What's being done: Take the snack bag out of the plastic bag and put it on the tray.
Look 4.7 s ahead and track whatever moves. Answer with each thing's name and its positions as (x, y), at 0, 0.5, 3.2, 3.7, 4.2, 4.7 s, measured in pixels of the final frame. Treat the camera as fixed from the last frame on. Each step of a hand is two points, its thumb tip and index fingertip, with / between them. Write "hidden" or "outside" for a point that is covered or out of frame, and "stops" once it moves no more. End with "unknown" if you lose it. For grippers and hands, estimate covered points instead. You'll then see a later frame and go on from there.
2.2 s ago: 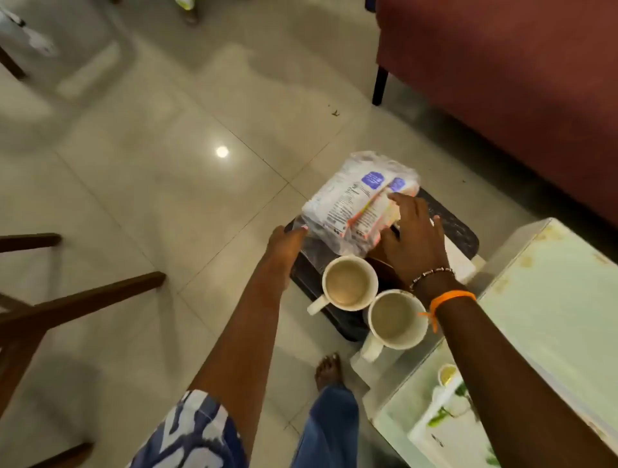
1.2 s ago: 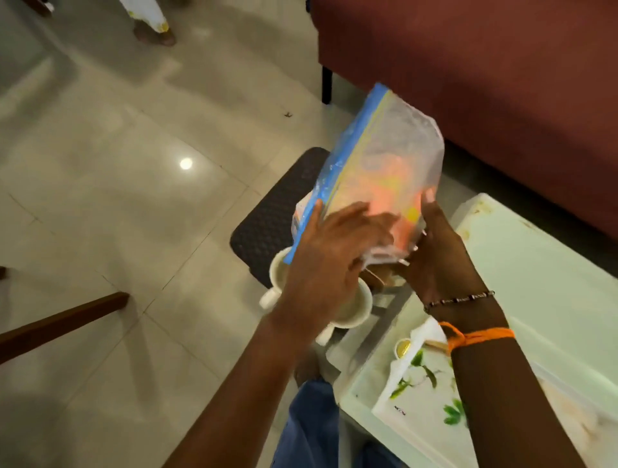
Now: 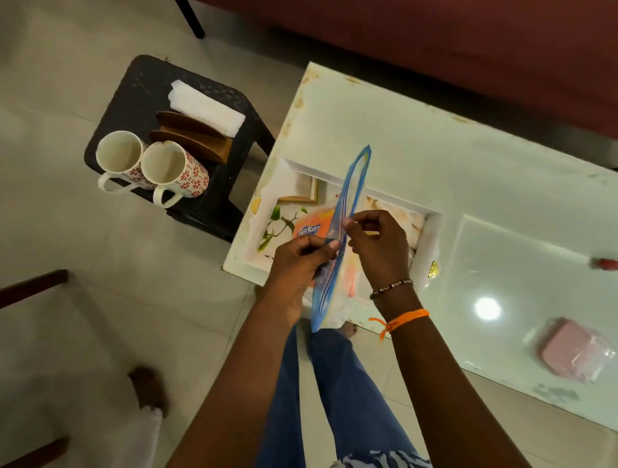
clear zip bag with blue seal: (336, 246) (327, 238) (379, 249) (344, 237) (352, 234) (389, 257)
left hand: (336, 245)/(336, 251) (282, 228)/(280, 237) (350, 242)/(355, 251) (296, 237)/(297, 245) (316, 242)/(317, 250) (368, 246)/(370, 251)
right hand: (345, 220)/(352, 218) (365, 206)/(360, 202) (450, 270)/(449, 264) (303, 232)/(302, 214) (318, 223)/(326, 210) (520, 292)/(543, 266)

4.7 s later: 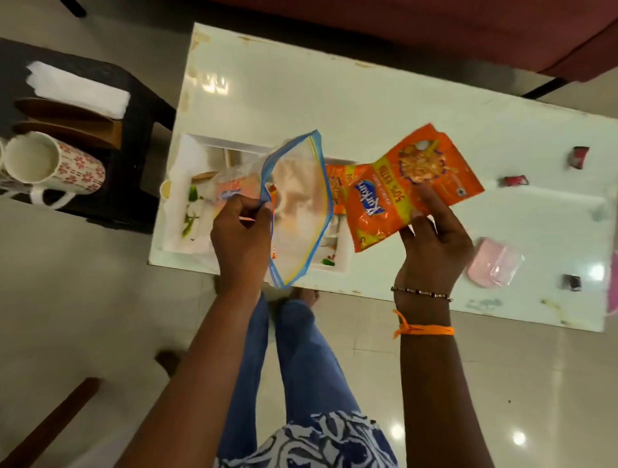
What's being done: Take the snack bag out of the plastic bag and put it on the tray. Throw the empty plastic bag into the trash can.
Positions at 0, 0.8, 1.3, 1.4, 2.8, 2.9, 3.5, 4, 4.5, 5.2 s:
clear zip bag with blue seal: (288, 207) (281, 209) (243, 206) (245, 225) (230, 209) (234, 207) (200, 228) (119, 254) (155, 245) (181, 230)
orange Kurkure snack packet: (406, 187) (345, 243) stops
orange Kurkure snack packet: hidden hidden hidden hidden (212, 223) (212, 223) (204, 237) (156, 239) (282, 237) (283, 235)
left hand: (265, 201)/(267, 205) (260, 210)/(263, 214) (189, 217)/(187, 224) (179, 224)/(177, 231) (190, 220)/(179, 218) (193, 220)/(182, 219) (172, 245)/(174, 251) (152, 264)/(146, 280) (174, 255)/(169, 268) (216, 255)/(221, 264)
right hand: (409, 214)/(420, 184) (344, 274)/(348, 262) (234, 224)/(231, 206) (219, 228)/(222, 210) (315, 163)/(307, 154) (314, 164)/(305, 154) (218, 245)/(221, 242) (180, 241)/(169, 230) (299, 230)/(296, 221) (215, 287)/(222, 276)

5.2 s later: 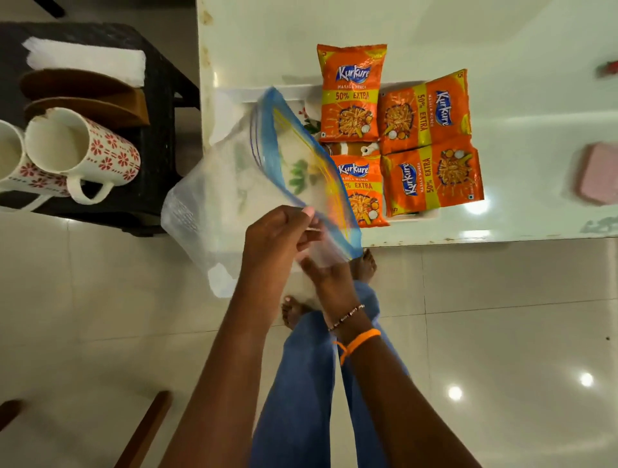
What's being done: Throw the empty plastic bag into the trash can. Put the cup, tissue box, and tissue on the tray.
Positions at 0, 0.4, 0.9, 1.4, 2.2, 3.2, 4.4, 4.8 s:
clear zip bag with blue seal: (251, 193) (381, 210) (533, 242) outside outside outside outside hidden
left hand: (308, 210)/(321, 218) (312, 169)/(282, 155) (422, 188)/(419, 161) outside outside outside outside (525, 224)/(538, 209)
right hand: (299, 259)/(300, 247) (453, 224)/(424, 216) (548, 259)/(598, 238) outside outside outside outside (573, 190)/(575, 194)

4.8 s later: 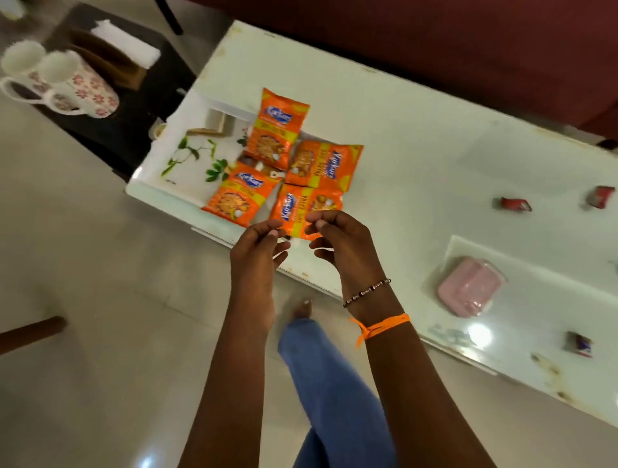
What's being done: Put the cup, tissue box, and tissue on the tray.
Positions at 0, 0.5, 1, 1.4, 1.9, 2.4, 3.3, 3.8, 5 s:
white mug with red flowers: (26, 66) (26, 66) (26, 66) (23, 62) (26, 74) (124, 122) (146, 140) stops
white mug with red flowers: (79, 84) (79, 84) (79, 84) (85, 81) (84, 83) (181, 144) (193, 164) stops
brown wooden tissue holder: (108, 60) (108, 60) (108, 60) (108, 60) (108, 60) (108, 60) (108, 60) (108, 60) (184, 116)
left hand: (276, 233)/(285, 223) (138, 146)/(141, 131) (12, 109)/(6, 91) outside/(15, 89) (23, 94)/(35, 103) (104, 138)/(114, 149) (125, 163)/(123, 149) (76, 85)/(55, 44) (146, 105)/(158, 81)
right hand: (316, 222)/(304, 218) (179, 140)/(163, 134) (59, 102)/(56, 102) (52, 94)/(57, 111) (67, 100)/(54, 107) (159, 162)/(158, 174) (150, 186)/(177, 177) (95, 73)/(100, 33) (178, 123)/(191, 100)

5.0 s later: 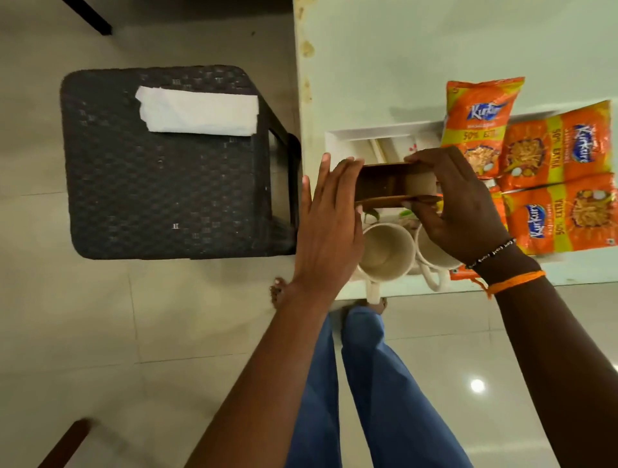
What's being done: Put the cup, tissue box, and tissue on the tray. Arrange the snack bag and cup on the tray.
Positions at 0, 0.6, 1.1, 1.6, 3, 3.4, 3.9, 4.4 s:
brown wooden tissue holder: (396, 185) (405, 192) (395, 198) stops
folded white tissue: (198, 111) (198, 111) (198, 111) (204, 111) (406, 197) (410, 194) (401, 195) (401, 195)
left hand: (356, 201)/(356, 158) (388, 204)/(379, 167) (352, 190)/(330, 152) (189, 142)/(156, 109) (354, 193)/(369, 187) (364, 189)/(366, 182) (469, 140)/(443, 119) (479, 139)/(443, 101)
right hand: (409, 203)/(410, 161) (420, 207)/(414, 171) (385, 182)/(383, 149) (236, 114)/(262, 106) (451, 179)/(448, 183) (459, 184)/(455, 178) (516, 145)/(509, 121) (538, 130)/(541, 102)

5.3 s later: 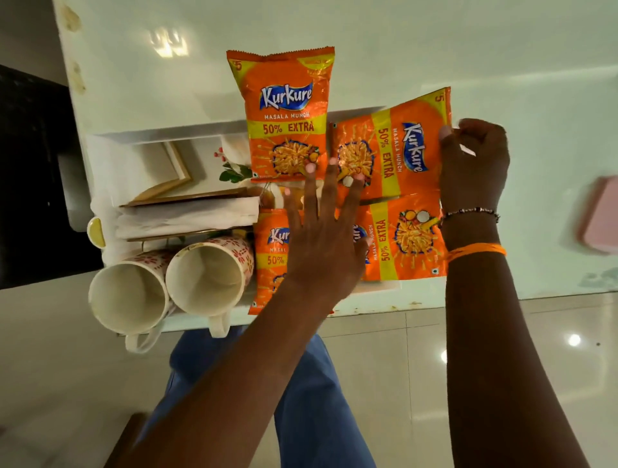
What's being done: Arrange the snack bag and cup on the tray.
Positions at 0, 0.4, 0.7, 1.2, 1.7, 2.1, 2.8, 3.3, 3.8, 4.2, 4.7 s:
orange Kurkure snack packet: (401, 237) (393, 239) (392, 248) stops
orange Kurkure snack packet: (278, 261) (278, 261) (278, 261) (292, 262) (259, 320) stops
white mug with red flowers: (132, 294) (132, 294) (132, 294) (132, 294) (132, 294) (151, 279) (148, 286) stops
white mug with red flowers: (210, 275) (210, 275) (210, 275) (210, 275) (210, 275) (214, 278) (220, 282) stops
brown wooden tissue holder: (188, 220) (188, 220) (188, 220) (188, 220) (188, 220) (188, 220) (188, 220) (177, 216) (178, 222) (178, 222) (174, 224)
folded white tissue: (188, 216) (188, 216) (188, 216) (188, 216) (188, 216) (188, 216) (188, 216) (175, 218) (180, 222) (180, 223) (176, 228)
left hand: (373, 228)/(359, 166) (403, 291)/(372, 220) (382, 281)/(352, 216) (343, 292)/(320, 241) (201, 353)/(201, 301) (115, 302)/(117, 278) (93, 229)/(96, 206) (108, 234)/(116, 209) (137, 243)/(130, 196) (131, 239)/(125, 193) (97, 211)/(117, 209)
right hand: (449, 125)/(463, 124) (438, 236)/(444, 231) (449, 268)/(477, 262) (333, 310)/(341, 302) (285, 297)/(296, 278) (244, 271)/(243, 241) (193, 224)/(188, 181) (230, 218)/(228, 198) (220, 232)/(208, 194) (218, 231)/(215, 188) (220, 198)/(218, 233)

